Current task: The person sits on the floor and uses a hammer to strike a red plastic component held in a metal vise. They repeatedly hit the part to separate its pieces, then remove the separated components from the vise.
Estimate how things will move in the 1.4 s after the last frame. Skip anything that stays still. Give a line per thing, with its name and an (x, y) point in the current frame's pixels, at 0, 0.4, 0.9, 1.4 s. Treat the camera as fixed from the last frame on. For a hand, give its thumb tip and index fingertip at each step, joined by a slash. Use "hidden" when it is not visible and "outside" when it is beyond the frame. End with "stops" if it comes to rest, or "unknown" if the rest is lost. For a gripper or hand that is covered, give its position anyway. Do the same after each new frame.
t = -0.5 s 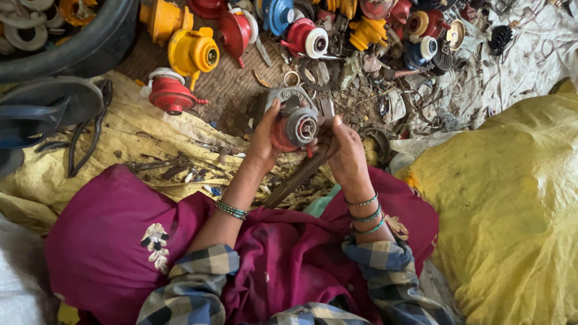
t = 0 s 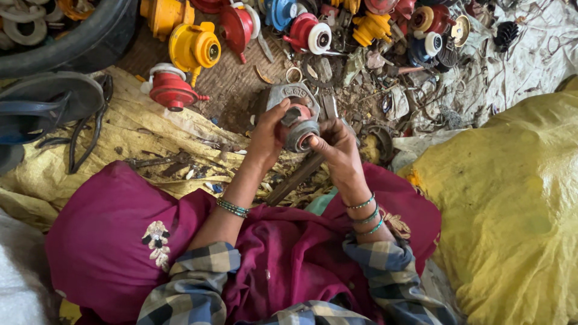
left hand: (283, 101)/(303, 102) (281, 99)/(291, 93) (298, 108)/(295, 96) (308, 113)/(302, 99)
right hand: (313, 140)/(319, 132) (305, 138)/(313, 112) (297, 147)/(315, 109) (303, 144)/(308, 114)

